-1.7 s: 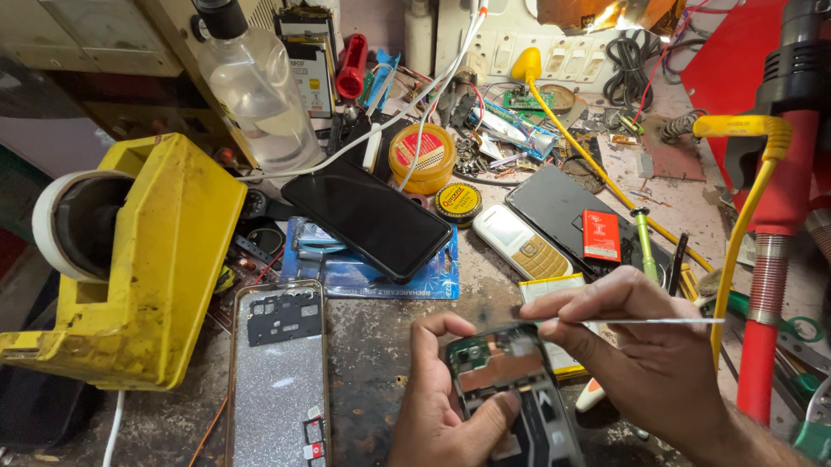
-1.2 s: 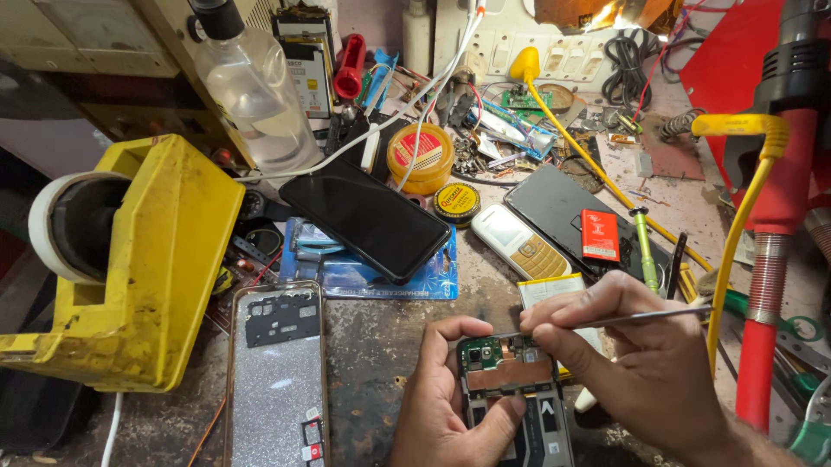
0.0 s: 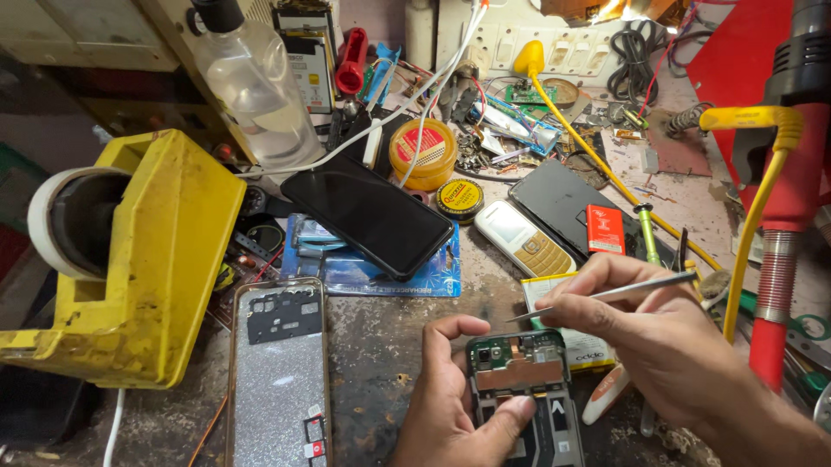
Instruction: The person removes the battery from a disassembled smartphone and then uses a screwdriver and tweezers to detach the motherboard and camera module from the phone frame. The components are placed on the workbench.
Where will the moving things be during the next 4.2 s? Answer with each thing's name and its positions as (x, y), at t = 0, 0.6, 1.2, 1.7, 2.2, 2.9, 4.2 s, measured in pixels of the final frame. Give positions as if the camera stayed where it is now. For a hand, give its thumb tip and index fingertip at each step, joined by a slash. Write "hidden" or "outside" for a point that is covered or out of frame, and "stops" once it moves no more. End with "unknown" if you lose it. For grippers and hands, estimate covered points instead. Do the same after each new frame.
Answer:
disassembled smartphone with exposed motherboard: (525, 405) (516, 394) (517, 385) (511, 393) (512, 388) stops
flat metal pry tool: (605, 296) (596, 363) (641, 287) (625, 288) (636, 286) (617, 345) (579, 275)
left hand: (525, 401)/(487, 328) (517, 389)/(476, 309) (498, 383)/(464, 302) (508, 370)/(468, 314) (512, 376)/(468, 316) (518, 372)/(467, 314) (515, 375)/(478, 315)
right hand: (567, 304)/(568, 303) (534, 377)/(536, 352) (599, 297)/(610, 282) (604, 299)/(597, 284) (596, 298)/(598, 292) (559, 336)/(584, 326) (571, 290)/(558, 292)

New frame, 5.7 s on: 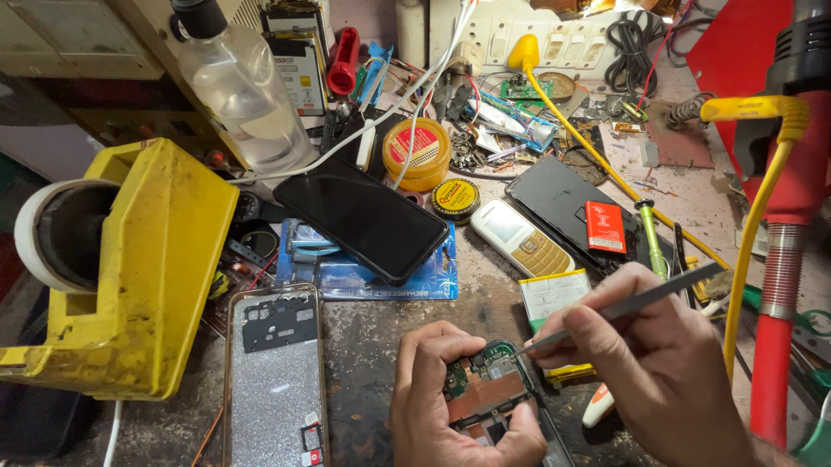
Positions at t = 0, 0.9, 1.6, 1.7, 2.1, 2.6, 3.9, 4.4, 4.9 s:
flat metal pry tool: (621, 307) (574, 292) (572, 290) (571, 289) (578, 285) (591, 281) (598, 276) (580, 275) (639, 310)
left hand: (516, 407)/(476, 345) (515, 409)/(461, 341) (514, 407)/(498, 339) (513, 405)/(497, 342) (512, 404)/(483, 346) (527, 415)/(450, 333) (520, 405)/(479, 314) (519, 408)/(489, 319) (513, 405)/(490, 315)
right hand: (585, 320)/(583, 323) (569, 296)/(557, 309) (567, 290)/(552, 302) (566, 291)/(552, 305) (564, 294)/(552, 300) (566, 297)/(551, 297) (573, 302)/(567, 286) (571, 288)/(557, 283) (584, 331)/(584, 311)

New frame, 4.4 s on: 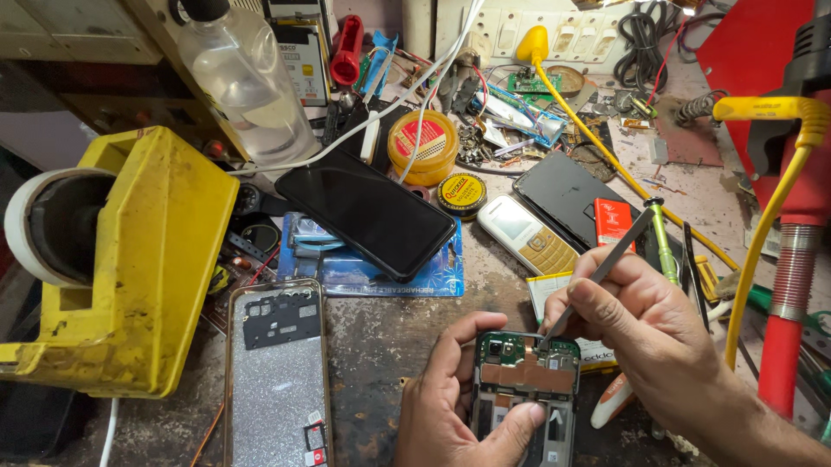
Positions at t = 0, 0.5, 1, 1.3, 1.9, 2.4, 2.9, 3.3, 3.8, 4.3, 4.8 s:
disassembled smartphone with exposed motherboard: (526, 405) (521, 403) (517, 411) (517, 412) (518, 424) (497, 407) (498, 403) (501, 402) (504, 402) (495, 399) (494, 400)
flat metal pry tool: (596, 275) (661, 312) (638, 328) (624, 338) (598, 338) (646, 371) (634, 320) (635, 320) (617, 313) (619, 411) (638, 345)
left hand: (532, 411)/(500, 319) (526, 407)/(502, 314) (513, 419)/(516, 315) (511, 424)/(526, 321) (513, 443)/(536, 332) (505, 417)/(510, 314) (504, 417)/(511, 315) (511, 415)/(518, 337) (510, 415)/(516, 335) (506, 401)/(497, 319) (502, 401)/(496, 318)
right hand: (587, 288)/(571, 283) (602, 333)/(603, 313) (604, 350)/(599, 342) (595, 359)/(578, 348) (583, 368)/(573, 360) (593, 364)/(591, 355) (590, 344)/(591, 325) (582, 343)/(592, 324) (573, 339)/(575, 325) (565, 385)/(556, 362) (569, 357)/(582, 327)

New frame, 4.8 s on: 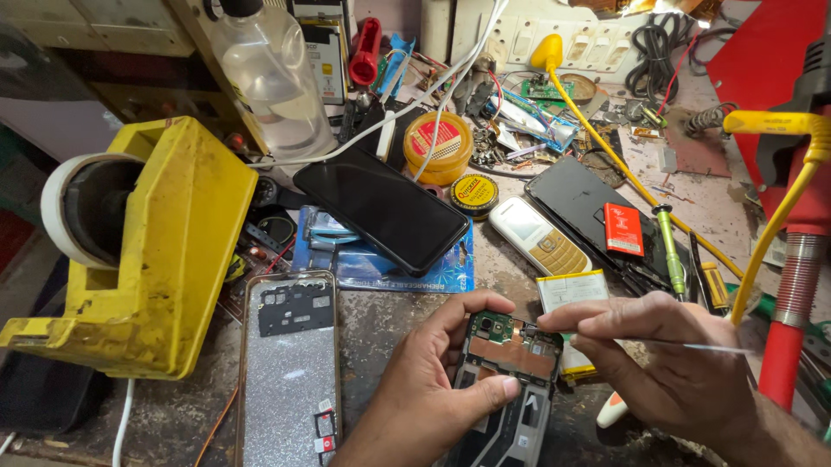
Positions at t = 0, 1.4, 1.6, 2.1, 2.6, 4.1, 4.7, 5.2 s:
flat metal pry tool: (649, 341) (619, 408) (635, 398) (650, 192) (659, 225) stops
metal tweezers: (700, 272) (700, 272) (700, 272) (700, 272) (700, 272) (648, 285) (643, 316) (648, 313)
right hand: (582, 351)/(596, 321) (566, 371)/(560, 347) (572, 360)/(575, 342) (667, 240)/(673, 210) (712, 273)/(716, 266) (612, 304)/(619, 276) (584, 342)/(595, 315) (578, 340)/(593, 304)

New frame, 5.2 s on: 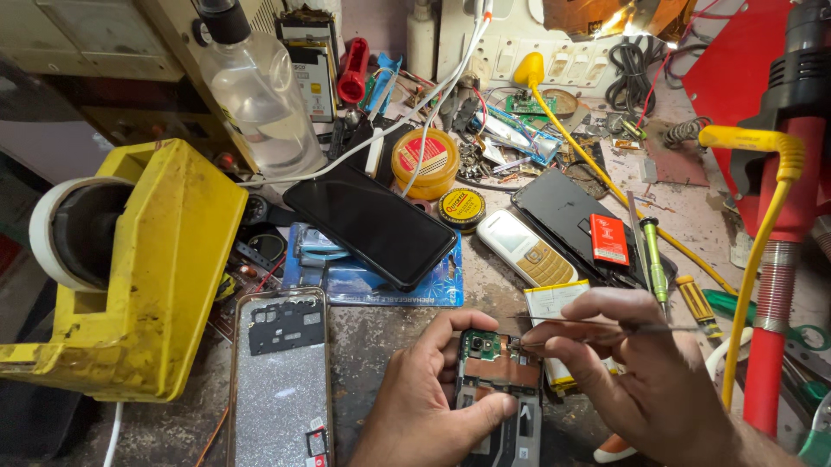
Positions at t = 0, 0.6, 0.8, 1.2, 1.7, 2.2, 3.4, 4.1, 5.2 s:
disassembled smartphone with exposed motherboard: (500, 402) (490, 399) (488, 400) (487, 400) (484, 399) (486, 399) (499, 403) (495, 400) (489, 399)
metal tweezers: (621, 326) (602, 397) (593, 405) (576, 412) (609, 392) (621, 367) (571, 332) (640, 277) (608, 334)
left hand: (510, 407)/(494, 328) (501, 399)/(485, 319) (501, 399)/(483, 317) (496, 401)/(481, 321) (490, 399)/(478, 316) (498, 402)/(484, 319) (508, 406)/(496, 329) (506, 400)/(488, 326) (498, 398)/(479, 325)
right hand: (563, 351)/(576, 315) (549, 383)/(560, 357) (558, 397)/(560, 370) (570, 425)/(552, 384) (579, 410)/(565, 369) (574, 378)/(574, 344) (531, 353)/(556, 347) (601, 317)/(591, 292) (551, 361)/(568, 332)

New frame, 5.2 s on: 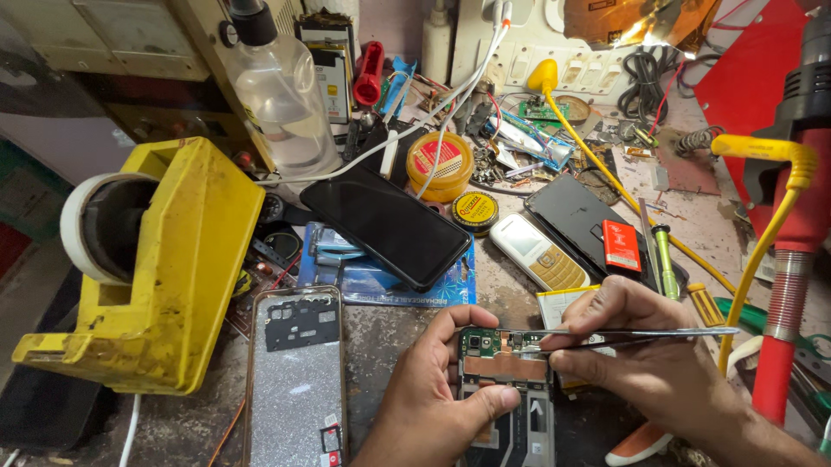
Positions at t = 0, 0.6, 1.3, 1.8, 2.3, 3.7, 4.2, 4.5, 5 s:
disassembled smartphone with exposed motherboard: (506, 400) (504, 403) (511, 401) (521, 408) stops
metal tweezers: (628, 337) (620, 341) (668, 345) (576, 377) (600, 353) (579, 379) (594, 373) (579, 383) (578, 384)
left hand: (516, 398)/(496, 327) (514, 395)/(493, 328) (522, 395)/(494, 327) (532, 411)/(506, 336) (530, 412)/(507, 333) (527, 409)/(504, 328) (525, 408)/(500, 324) (535, 405)/(507, 320) (528, 402)/(507, 324)
right hand: (567, 364)/(584, 335) (558, 366)/(578, 340) (582, 323)/(583, 306) (537, 361)/(551, 362) (542, 348)/(579, 338) (518, 380)/(549, 365) (530, 374)/(572, 366) (531, 381)/(567, 377) (533, 375)/(556, 375)

